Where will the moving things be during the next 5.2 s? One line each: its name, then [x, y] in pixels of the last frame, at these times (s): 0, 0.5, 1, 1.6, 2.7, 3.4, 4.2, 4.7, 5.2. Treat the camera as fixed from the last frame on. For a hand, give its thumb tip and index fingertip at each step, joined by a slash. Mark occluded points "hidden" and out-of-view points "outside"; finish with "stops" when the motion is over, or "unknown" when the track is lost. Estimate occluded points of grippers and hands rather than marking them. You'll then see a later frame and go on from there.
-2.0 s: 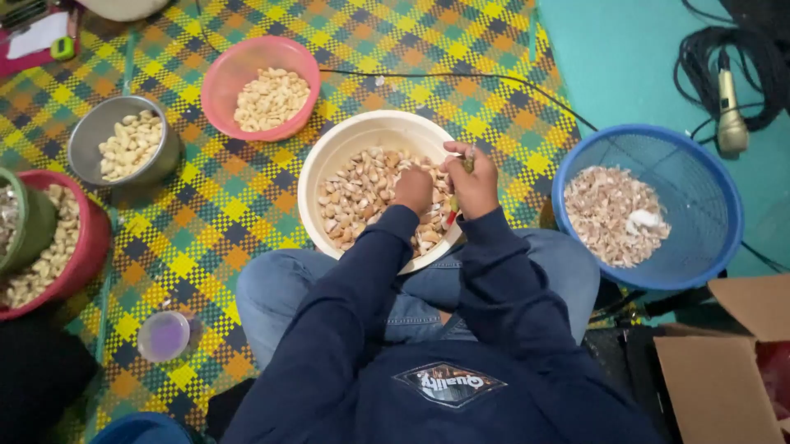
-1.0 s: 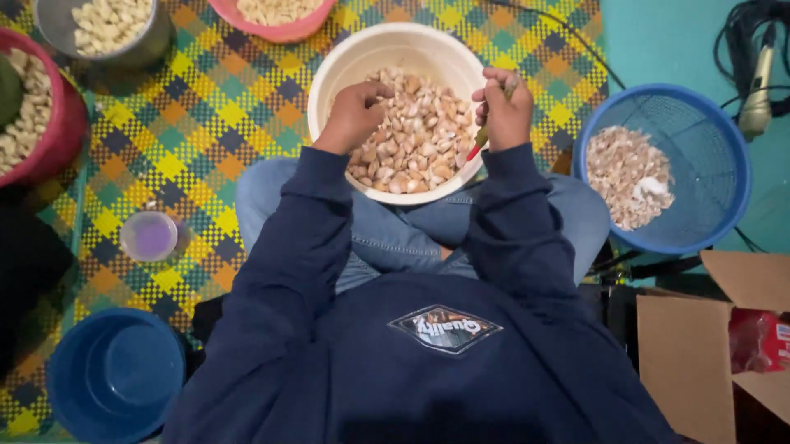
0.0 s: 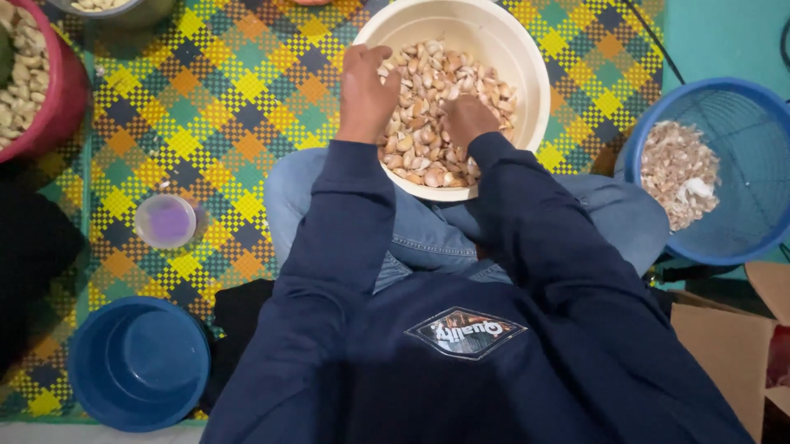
small knife with red and green handle: [511, 141] [499, 139] [488, 136] hidden [500, 157] hidden hidden hidden hidden
garlic clove: hidden hidden hidden hidden [474, 95] [461, 103] stops
left hand: [396, 68]/[387, 49] [396, 73]/[390, 56] [401, 79]/[395, 60] [398, 89]/[401, 73] [451, 113]/[458, 93] [450, 105]/[452, 94] stops
right hand: [445, 114]/[448, 111] [457, 115]/[456, 118] [437, 109]/[420, 106] [427, 106]/[430, 100] [524, 95]/[483, 93] [475, 122]/[472, 99] [469, 125]/[468, 106] stops

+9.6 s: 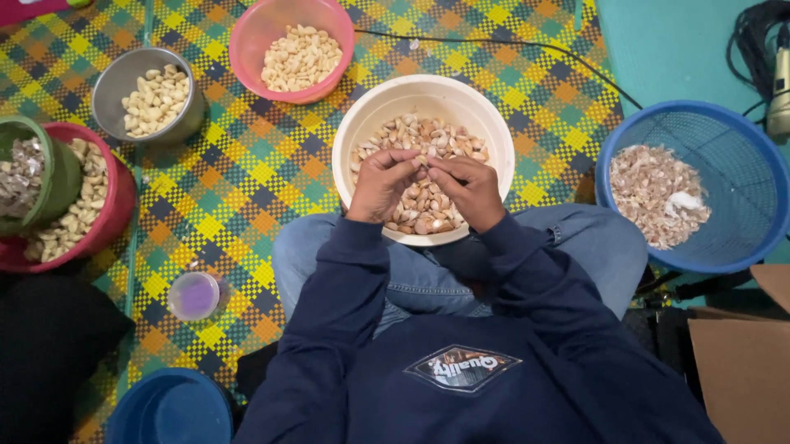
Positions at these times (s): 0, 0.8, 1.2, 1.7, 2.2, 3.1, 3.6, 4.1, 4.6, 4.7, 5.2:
right hand: [431, 170]/[429, 157] [431, 168]/[429, 159] [433, 164]/[431, 157] [437, 166]/[434, 154] [434, 168]/[433, 154] [435, 163]/[432, 156] [443, 158]/[439, 151] [434, 165]/[434, 150] stops

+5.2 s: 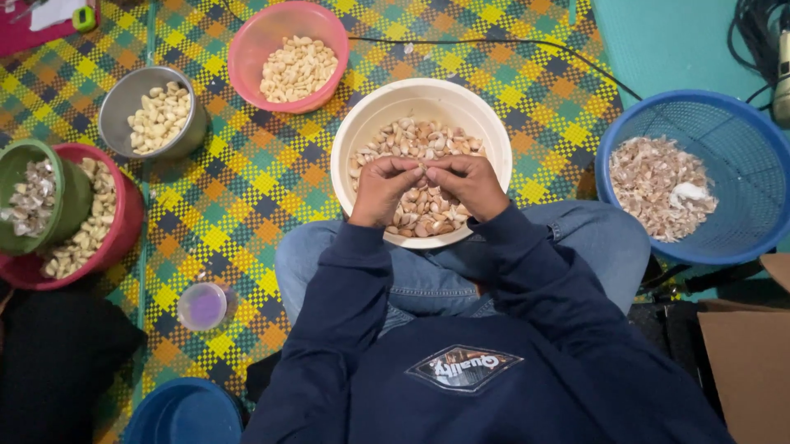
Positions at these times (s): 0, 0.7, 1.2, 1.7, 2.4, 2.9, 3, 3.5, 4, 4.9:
garlic clove: [423, 164] [421, 163] [420, 164] [423, 162] [422, 160] [424, 163] [425, 162] [427, 163] [427, 170] [368, 144]
left hand: [423, 170]/[418, 164] [422, 166]/[419, 161] [417, 166]/[415, 158] [422, 168]/[417, 161] [420, 165]/[417, 158] [422, 166]/[417, 161] [419, 166]/[415, 162] [431, 170]/[421, 161] [428, 177]/[424, 166] [366, 151]/[358, 143]
right hand: [430, 171]/[427, 162] [428, 164]/[426, 160] [430, 169]/[427, 160] [429, 170]/[427, 158] [429, 169]/[427, 157] [432, 161]/[429, 154] [433, 162]/[432, 154] [433, 164]/[430, 159] [433, 176]/[426, 169] [591, 157]/[619, 165]

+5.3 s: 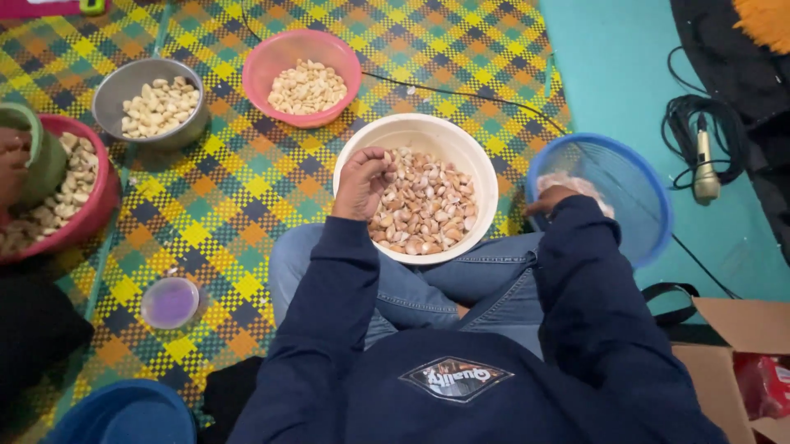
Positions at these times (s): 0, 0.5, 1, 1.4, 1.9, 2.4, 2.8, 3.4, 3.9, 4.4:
garlic clove: [389, 158] [394, 157] [392, 157] [404, 160] [426, 176] stops
blue plastic colander: [600, 203] [572, 185] stops
left hand: [387, 162]/[381, 153] [389, 162]/[387, 155] [388, 162]/[387, 154] [402, 167]/[399, 159] [425, 179]/[417, 171] [431, 183]/[425, 176] [427, 183]/[426, 176] [426, 177]/[424, 171] [425, 178]/[424, 171] [432, 184]/[427, 178]
right hand: [519, 214]/[542, 210] [506, 194]/[518, 210] [549, 171]/[552, 184] [538, 149]/[537, 167] [439, 182]/[433, 169] [438, 186]/[433, 173] [437, 186]/[433, 175] [441, 185]/[438, 170] [438, 186]/[436, 172] [441, 193]/[437, 182]

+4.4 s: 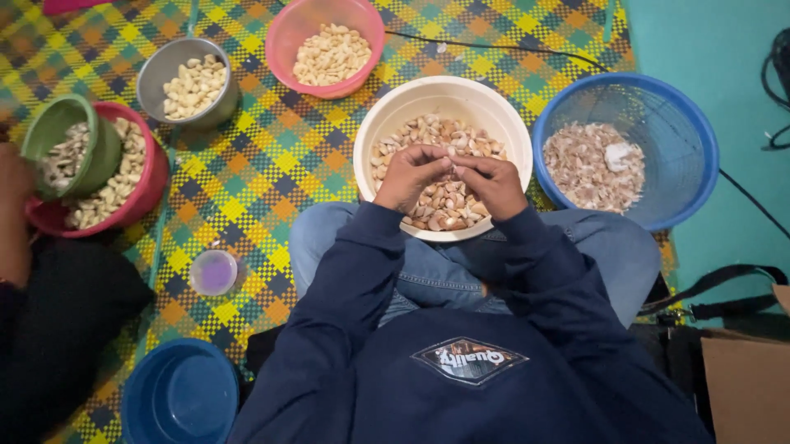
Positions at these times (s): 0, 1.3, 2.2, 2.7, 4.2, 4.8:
garlic clove: [449, 155] [476, 151] [467, 157] [484, 145] hidden hidden
pink plastic bowl: [325, 46] [333, 53] [305, 165] stops
left hand: [451, 160]/[447, 152] [353, 104]/[355, 93] [356, 187]/[336, 175] [424, 122]/[422, 106] [381, 109]/[382, 104] [382, 110]/[383, 105]
right hand: [460, 170]/[455, 157] [481, 154]/[479, 141] [475, 164]/[469, 152] [490, 156]/[491, 140] [488, 159]/[488, 157] [412, 186]/[396, 162]

